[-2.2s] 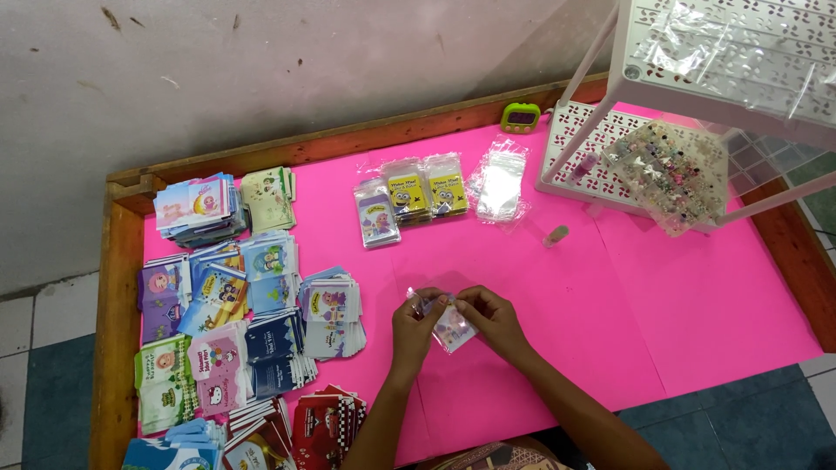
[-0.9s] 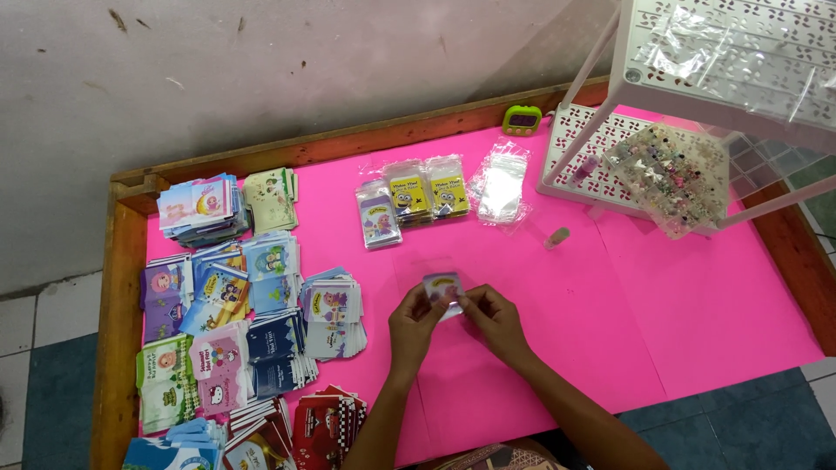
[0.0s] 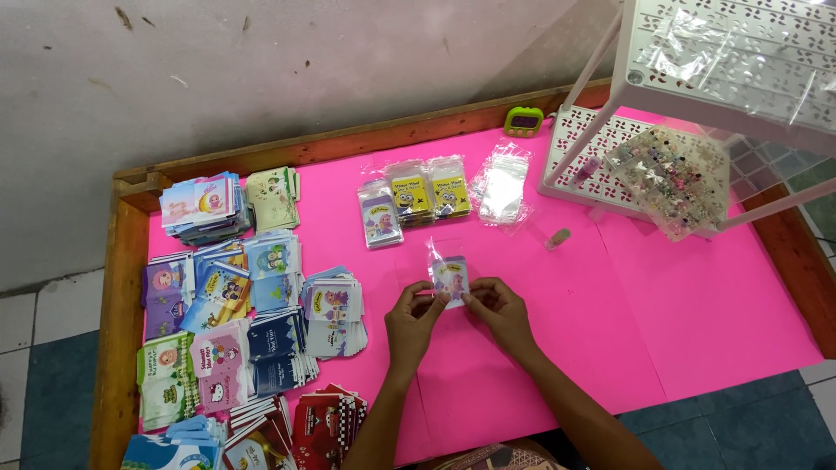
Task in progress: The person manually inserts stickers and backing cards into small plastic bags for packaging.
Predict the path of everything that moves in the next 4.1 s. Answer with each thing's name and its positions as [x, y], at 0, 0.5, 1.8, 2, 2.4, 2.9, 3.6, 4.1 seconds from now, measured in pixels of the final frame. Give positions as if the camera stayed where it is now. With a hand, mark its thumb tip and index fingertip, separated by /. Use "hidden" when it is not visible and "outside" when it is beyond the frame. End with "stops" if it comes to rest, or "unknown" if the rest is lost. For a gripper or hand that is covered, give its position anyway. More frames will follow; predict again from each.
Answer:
purple cartoon envelope in clear bag: [449, 279] [458, 285] [377, 220] stops
unfolded cartoon envelope sheet with white back: [330, 319] [330, 319] [330, 319] [330, 319] [330, 319] [321, 316] [371, 289] [461, 345]
left hand: [448, 297]/[433, 287] [445, 302]/[443, 298] [363, 238]/[350, 237] [345, 265]/[336, 266] [358, 305]/[345, 305] [354, 302]/[348, 305] [358, 280]/[357, 281] [452, 307]/[449, 315]
right hand: [465, 300]/[470, 288] [478, 289]/[477, 287] [470, 300]/[470, 290] [467, 300]/[468, 291] [466, 300]/[467, 290] [466, 301]/[467, 293] [469, 299]/[468, 291] [465, 312]/[463, 310]

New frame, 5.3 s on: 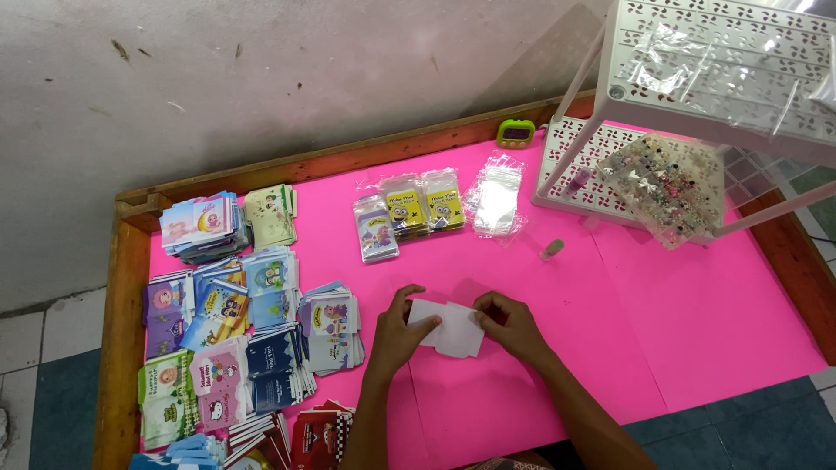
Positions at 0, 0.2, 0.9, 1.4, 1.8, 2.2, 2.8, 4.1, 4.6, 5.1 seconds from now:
unfolded cartoon envelope sheet with white back: [447, 328] [447, 325] [437, 305] [436, 292] [439, 304] [436, 303] [435, 297] stops
glue stick: [551, 249] [551, 249] [478, 292] [444, 320] [465, 287] [464, 303] [443, 326] [500, 277] [534, 248] [531, 250]
left hand: [438, 321]/[425, 293] [440, 312]/[422, 285] [418, 299]/[430, 291] [428, 299]/[430, 286] [429, 302]/[433, 289] [427, 302]/[430, 288] [426, 303]/[429, 289] [427, 300]/[431, 290] [427, 296]/[427, 285] [451, 327]/[438, 309]
right hand: [476, 319]/[474, 313] [520, 276]/[542, 273] [462, 293]/[471, 280] [436, 331]/[437, 320] [455, 291]/[461, 285] [456, 308]/[466, 306] [437, 331]/[437, 324] [494, 280]/[498, 269] [519, 251]/[537, 241] [527, 267]/[572, 247]

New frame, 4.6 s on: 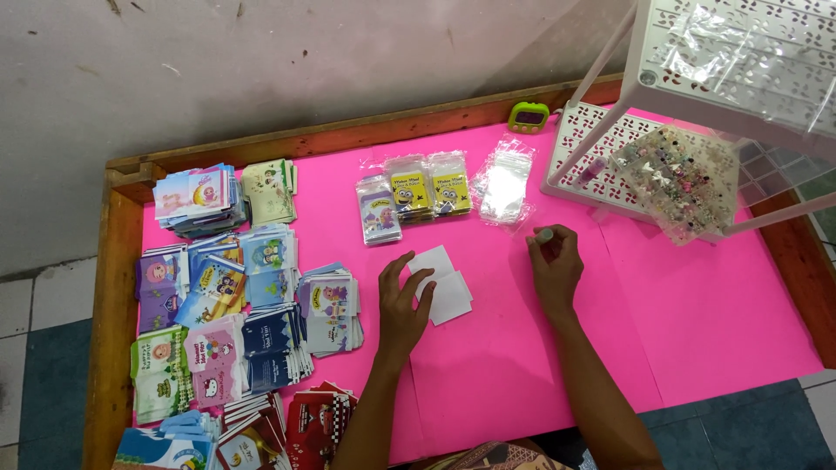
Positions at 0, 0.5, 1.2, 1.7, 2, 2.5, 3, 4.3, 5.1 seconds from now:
glue stick: [543, 236] [541, 238] [452, 269] [449, 284] [514, 242] [561, 224] stops
left hand: [431, 281]/[432, 270] [455, 313]/[443, 294] [441, 316]/[437, 314] [443, 317]/[437, 313] [445, 315]/[437, 314] [446, 314]/[439, 311] [435, 316]/[432, 308] [428, 326]/[437, 312] [423, 328]/[439, 309]
right hand: [527, 238]/[547, 228] [535, 255]/[584, 237] [465, 276]/[481, 249] [449, 295]/[457, 282] [515, 257]/[521, 246] [550, 231]/[566, 226] [559, 252]/[589, 253] [444, 324]/[453, 330] [467, 313]/[476, 316]

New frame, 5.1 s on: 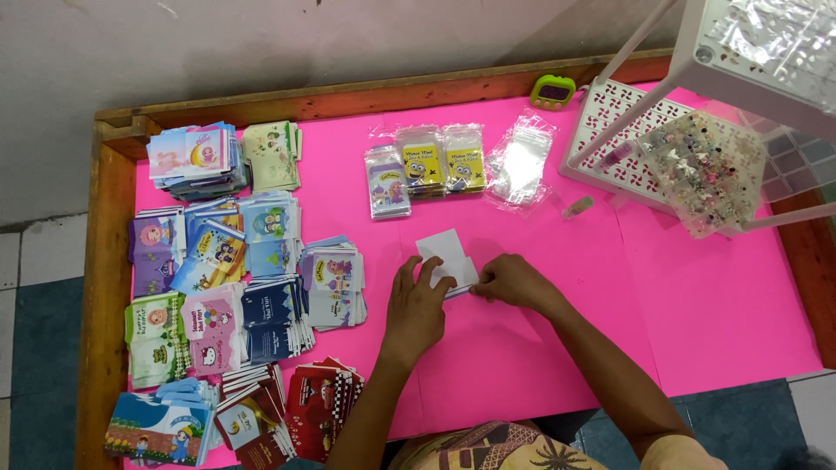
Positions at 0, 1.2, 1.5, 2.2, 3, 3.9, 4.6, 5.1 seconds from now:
unfolded cartoon envelope sheet with white back: [448, 262] [448, 262] [447, 261] [427, 298] [448, 306] stops
left hand: [432, 305]/[449, 286] [443, 309]/[451, 300] [442, 310]/[452, 298] [477, 316]/[464, 292] [432, 302]/[437, 288] stops
right hand: [478, 292]/[486, 295] [486, 287]/[497, 290] [461, 292]/[471, 296] [466, 284]/[455, 255] [460, 288]/[454, 278] [436, 278]/[445, 276] [463, 267]/[469, 266] [441, 275]/[450, 274]

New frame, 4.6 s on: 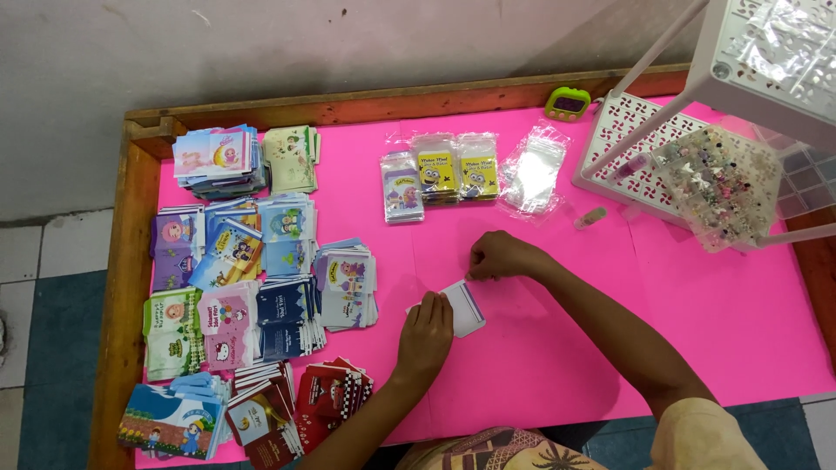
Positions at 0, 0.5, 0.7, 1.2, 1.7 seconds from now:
left hand: [438, 309]/[445, 298] [440, 307]/[446, 295] [438, 307]/[445, 296] [439, 308]/[447, 295] [451, 295]/[462, 288]
right hand: [475, 276]/[481, 275] [453, 282]/[462, 282] [467, 279]/[476, 277] [454, 284]/[464, 282] [480, 294]/[473, 286]

